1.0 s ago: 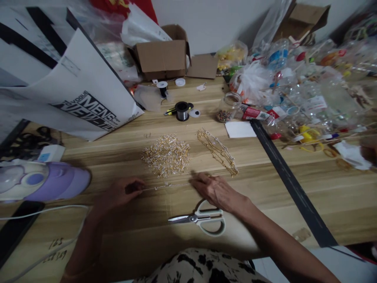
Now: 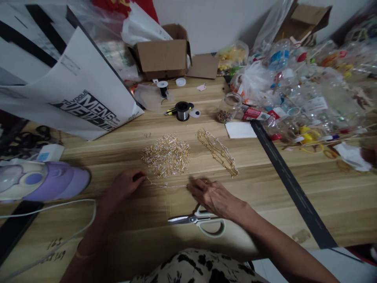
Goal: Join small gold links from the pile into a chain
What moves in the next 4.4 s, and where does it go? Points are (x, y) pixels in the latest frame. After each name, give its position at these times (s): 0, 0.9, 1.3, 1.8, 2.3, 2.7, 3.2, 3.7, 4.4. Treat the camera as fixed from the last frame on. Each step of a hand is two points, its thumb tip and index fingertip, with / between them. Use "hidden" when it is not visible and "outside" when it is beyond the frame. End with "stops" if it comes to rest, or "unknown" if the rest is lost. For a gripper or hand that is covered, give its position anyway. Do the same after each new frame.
short gold chain with ring clasp: (163, 186) (158, 190) (155, 190) (142, 189) stops
left hand: (146, 176)/(145, 178) (136, 189)/(133, 191) (133, 188)/(132, 190) (148, 183)/(148, 186) (181, 188)/(179, 191) (181, 188)/(178, 192) (182, 190)/(178, 195) (182, 188)/(180, 192) (181, 186)/(179, 191)
right hand: (198, 195)/(188, 189) (197, 199)/(187, 192) (197, 199)/(185, 191) (198, 191)/(190, 186) (193, 188)/(190, 187) (193, 187)/(192, 188) stops

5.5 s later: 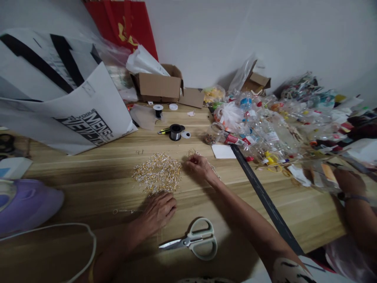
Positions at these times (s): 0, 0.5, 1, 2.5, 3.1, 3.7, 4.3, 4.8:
short gold chain with ring clasp: (133, 211) (133, 211) (133, 211) (133, 211) (172, 194) (134, 212) stops
left hand: (175, 207)/(173, 211) (177, 205)/(175, 211) (176, 199)/(177, 192) (177, 200)/(177, 206) (175, 191)/(174, 195) (178, 201)/(178, 207) (177, 201)/(178, 205) (173, 201)/(174, 205)
right hand: (186, 163)/(188, 163) (185, 170)/(188, 175) (179, 183)/(181, 189) (185, 205)/(181, 208) (194, 197)/(193, 200) (190, 208)/(186, 201) (182, 202)/(179, 205) (186, 199)/(186, 203)

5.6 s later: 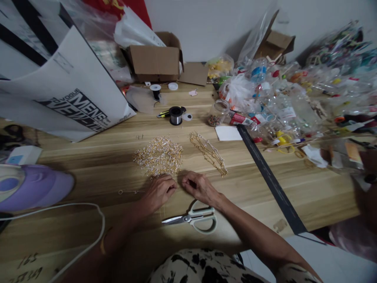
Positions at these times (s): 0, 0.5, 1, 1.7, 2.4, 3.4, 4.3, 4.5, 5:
left hand: (174, 187)/(175, 193) (174, 185)/(175, 189) (173, 182)/(174, 184) (174, 184)/(174, 186) stops
right hand: (184, 184)/(184, 187) (184, 185)/(183, 188) (183, 189)/(181, 190) (182, 189)/(181, 192) (182, 188)/(180, 190) (180, 187)/(177, 187) stops

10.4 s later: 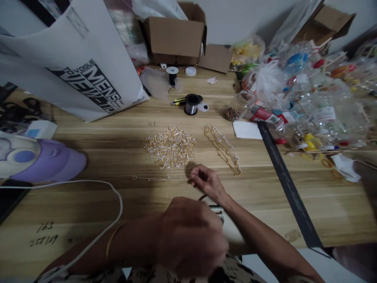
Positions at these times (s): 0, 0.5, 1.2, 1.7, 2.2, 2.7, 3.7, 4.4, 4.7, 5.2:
short gold chain with ring clasp: (160, 178) (160, 178) (160, 178) (160, 178) (160, 178) (160, 178) (150, 178) stops
small gold link: hidden hidden hidden hidden hidden (184, 164) (190, 171) stops
left hand: (225, 239)/(220, 249) (177, 164)/(177, 168) (173, 154)/(174, 158) (175, 154)/(175, 156) (176, 155)/(176, 156) (184, 164)/(184, 165) (189, 173)/(191, 171) stops

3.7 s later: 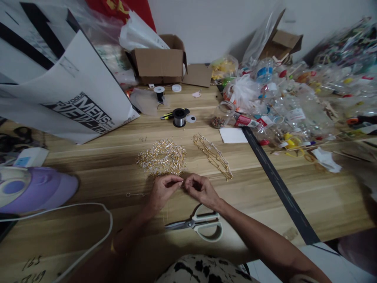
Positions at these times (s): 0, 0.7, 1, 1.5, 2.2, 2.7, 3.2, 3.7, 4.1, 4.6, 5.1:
left hand: (181, 183)/(183, 182) (182, 184)/(183, 182) (181, 184)/(183, 182) (181, 184)/(183, 183) (182, 182)/(184, 182) (183, 183)/(184, 183) (182, 183)/(183, 186) (183, 182)/(184, 186) (184, 183)/(184, 187) (183, 183)/(183, 188) (183, 183)/(181, 189)

